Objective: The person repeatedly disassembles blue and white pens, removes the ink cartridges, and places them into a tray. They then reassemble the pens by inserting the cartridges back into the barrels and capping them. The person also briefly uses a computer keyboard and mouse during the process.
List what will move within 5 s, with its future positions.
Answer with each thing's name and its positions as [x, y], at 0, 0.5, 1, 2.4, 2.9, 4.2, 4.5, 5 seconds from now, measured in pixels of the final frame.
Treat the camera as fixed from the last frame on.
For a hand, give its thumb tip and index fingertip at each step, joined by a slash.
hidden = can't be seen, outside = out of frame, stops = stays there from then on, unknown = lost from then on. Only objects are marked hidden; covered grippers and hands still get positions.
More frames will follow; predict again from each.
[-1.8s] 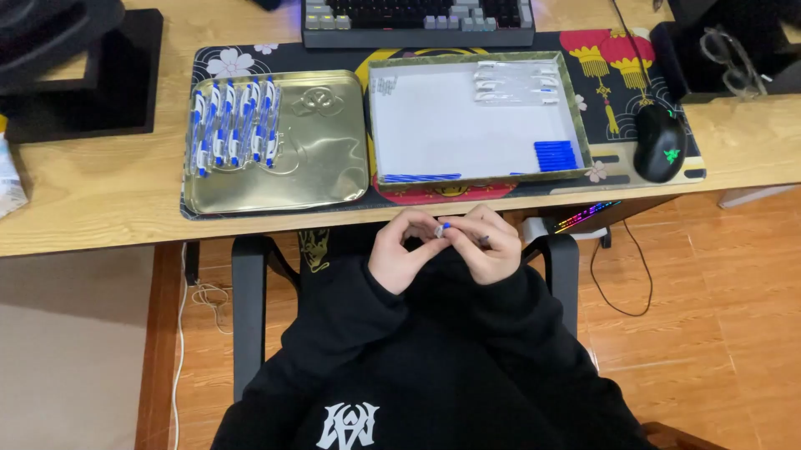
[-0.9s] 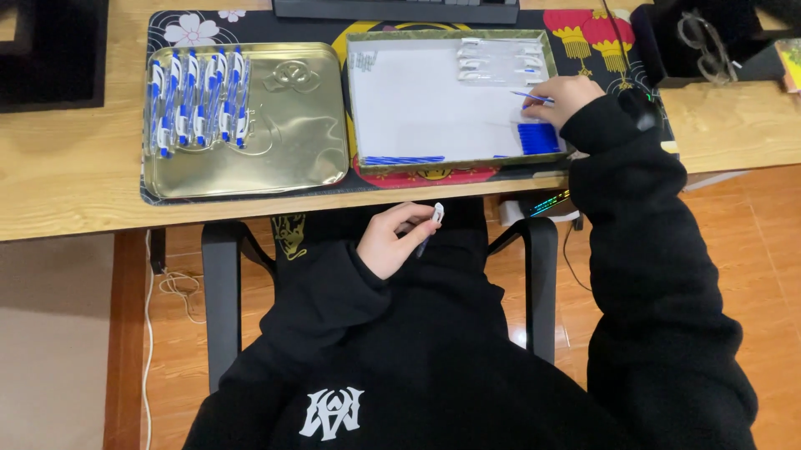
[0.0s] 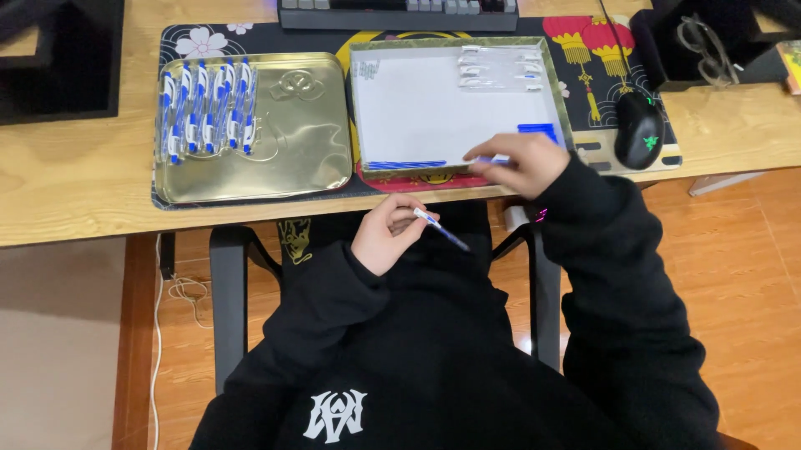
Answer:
thin blue ink refill: [491, 160] [504, 171] [510, 119] [437, 112] [395, 34] [393, 143] [392, 144] [431, 143]
clear pen barrel with white clip: [441, 230] [447, 196] [467, 113] [494, 47] stops
blue ink cartridge: hidden [431, 211] [430, 189] [413, 171] [427, 166] [398, 164] stops
left hand: [426, 219]/[425, 207] [430, 220]/[432, 214] [428, 221]/[434, 217] [416, 204]/[420, 209] [415, 204]/[421, 211] [418, 208]/[433, 212] [375, 184]/[397, 184] [264, 134]/[256, 123]
right hand: [474, 169]/[465, 155] [457, 184]/[454, 173] [452, 143]/[453, 128] [403, 132]/[399, 139] [383, 48]/[401, 74] [391, 161]/[392, 156] [380, 159]/[382, 155] [408, 151]/[404, 165]

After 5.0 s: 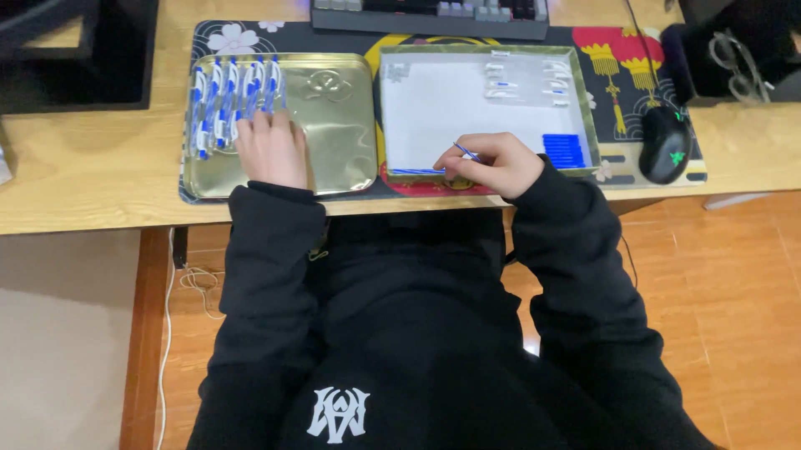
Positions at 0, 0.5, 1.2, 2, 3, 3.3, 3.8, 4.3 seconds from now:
thin blue ink refill: [466, 151] [532, 209] [499, 242] [496, 252] [540, 225] [602, 118] [570, 137] [492, 232]
blue and white clear pen: [275, 98] [354, 170] [436, 212] [436, 211] [470, 242] [454, 223] [448, 228] [460, 223]
blue pen plunger: hidden hidden [411, 194] [408, 196] [497, 228] [571, 129] [567, 142] [565, 140]
left hand: [293, 132]/[286, 122] [349, 179]/[333, 150] [432, 211]/[430, 187] [429, 212]/[428, 189] [466, 248]/[468, 242] [457, 230]/[459, 222] [453, 223]/[458, 210] [446, 220]/[447, 204]
right hand: [442, 159]/[437, 172] [552, 188]/[503, 198] [475, 226]/[454, 220] [459, 228]/[448, 217] [500, 215]/[488, 218] [563, 119]/[570, 108] [559, 151]/[558, 143] [483, 246]/[477, 226]

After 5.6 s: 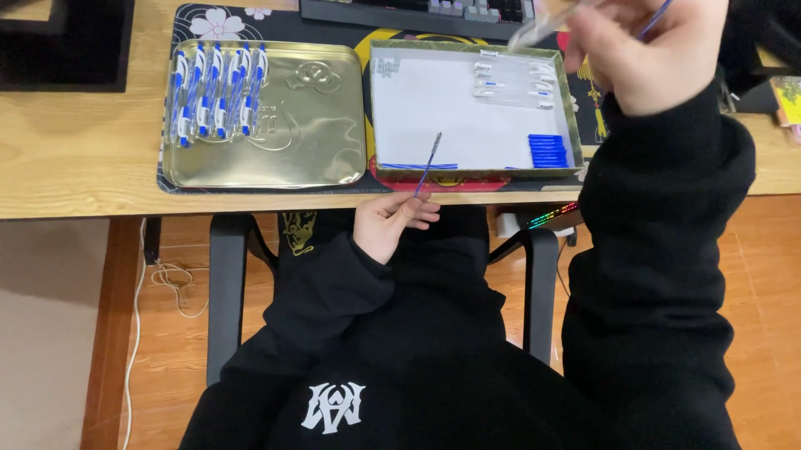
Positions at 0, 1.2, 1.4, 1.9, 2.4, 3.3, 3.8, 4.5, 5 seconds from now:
thin blue ink refill: [655, 19] [483, 92] [459, 114] [440, 33] [502, 88] [426, 132] [458, 139] [423, 146] [521, 164]
blue and white clear pen: [547, 24] [513, 55] stops
blue ink cartridge: [428, 165] [426, 156] [420, 157] [447, 163] [449, 117] [412, 162] [409, 155] [424, 162] [424, 162]
blue and white clear pen: [255, 87] [255, 87] [255, 87] [255, 87] [255, 87] [255, 87] [255, 87] [276, 94] [436, 187]
left hand: [418, 199]/[429, 194] [414, 195]/[426, 194] [411, 194]/[424, 192] [422, 208]/[439, 210] [416, 201]/[431, 188] [227, 126]/[228, 127] [266, 131]/[248, 121] [261, 127]/[254, 129] [408, 203]/[406, 188]
right hand: [576, 7]/[573, 33] [453, 111]/[441, 111] [422, 132]/[417, 134] [419, 39]/[425, 65] [449, 111]/[446, 107] [412, 144]/[409, 146] [432, 147]/[427, 156] [417, 148]/[421, 154] [470, 172]/[467, 161]

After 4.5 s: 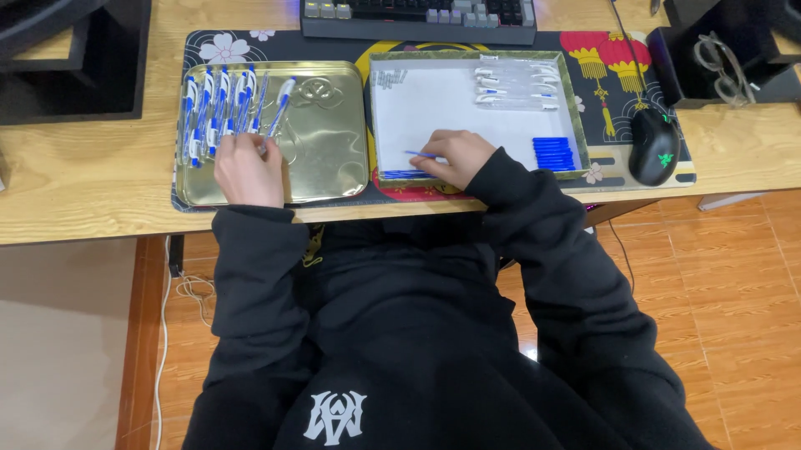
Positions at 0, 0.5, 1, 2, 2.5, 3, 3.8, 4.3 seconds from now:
thin blue ink refill: [423, 154] [520, 169] [493, 195] [479, 229] [478, 204] [528, 221] [558, 136] [557, 132]
blue and white clear pen: [279, 110] [435, 195] [421, 211] [420, 214] [435, 211] [453, 225] [439, 226] [433, 228]
blue pen plunger: hidden hidden [431, 186] [402, 186] [442, 205] [472, 211] [551, 140] [552, 140]
left hand: [265, 143]/[259, 145] [406, 212]/[404, 197] [418, 207]/[427, 201] [419, 206]/[415, 189] [440, 223]/[435, 205] [447, 230]/[453, 224] [444, 224]/[446, 216] [439, 224]/[440, 203]
right hand: [416, 156]/[422, 162] [469, 178]/[465, 168] [481, 194]/[462, 172] [442, 214]/[429, 209] [452, 206]/[442, 193] [481, 203]/[473, 201] [554, 142]/[552, 135] [555, 141]/[554, 137]

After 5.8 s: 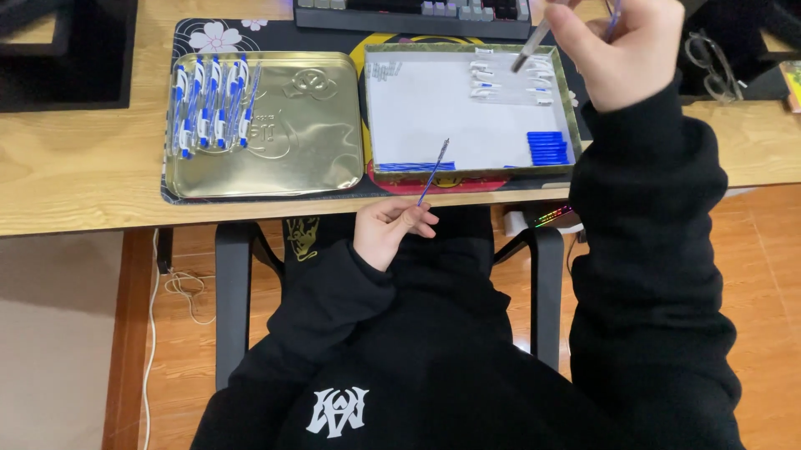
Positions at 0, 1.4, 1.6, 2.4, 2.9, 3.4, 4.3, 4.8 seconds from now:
thin blue ink refill: [615, 18] [466, 116] [454, 110] [419, 40] [415, 55] [426, 133] [407, 146] [396, 150]
blue and white clear pen: [536, 40] [508, 54] stops
blue ink cartridge: [434, 171] [422, 163] [417, 168] [428, 165] [419, 158] [388, 139] [410, 161] [409, 166]
left hand: [418, 209]/[427, 208] [413, 200]/[419, 206] [410, 202]/[418, 204] [414, 202]/[419, 211] [407, 198]/[420, 202] [391, 191]/[411, 195] [392, 189]/[418, 196] [392, 190]/[417, 197]
right hand: outside [437, 123]/[414, 123] [417, 132]/[405, 128] [417, 50]/[424, 56] [411, 66]/[413, 80] [388, 148]/[370, 145] [406, 162]/[407, 155] [396, 165]/[395, 162]

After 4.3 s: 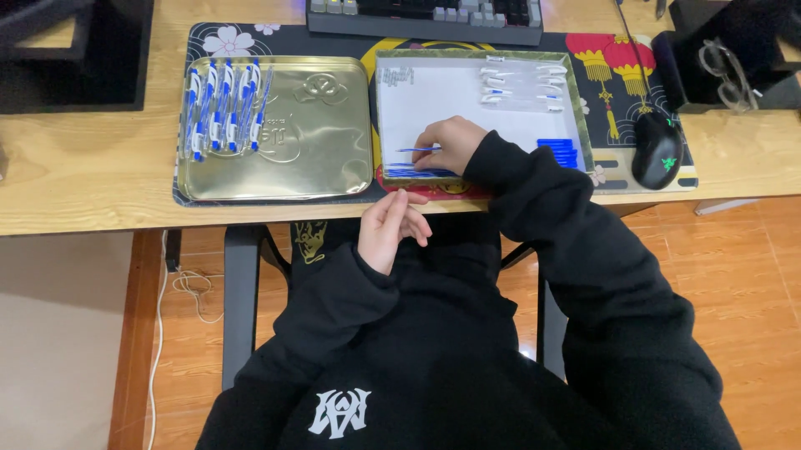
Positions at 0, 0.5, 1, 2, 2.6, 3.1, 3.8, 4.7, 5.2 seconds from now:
thin blue ink refill: [417, 150] [406, 154] [443, 139] [526, 126] [526, 200] [498, 211] [468, 240] [499, 214] [506, 229]
blue and white clear pen: [260, 111] [260, 111] [260, 111] [279, 108] [404, 213] [398, 197] [414, 196] [426, 220] [448, 221]
left hand: [401, 193]/[428, 200] [402, 194]/[427, 201] [359, 169]/[381, 169] [271, 128]/[267, 116] [389, 190]/[393, 187] [383, 187]/[406, 176] [407, 193]/[407, 178] [432, 219]/[425, 201] [449, 231]/[445, 213]
right hand: [416, 166]/[416, 159] [405, 169]/[404, 165] [429, 147]/[426, 142] [506, 129]/[498, 131] [522, 189]/[491, 186] [481, 201]/[457, 196] [440, 219]/[426, 203] [486, 206]/[459, 188] [461, 211]/[461, 205]

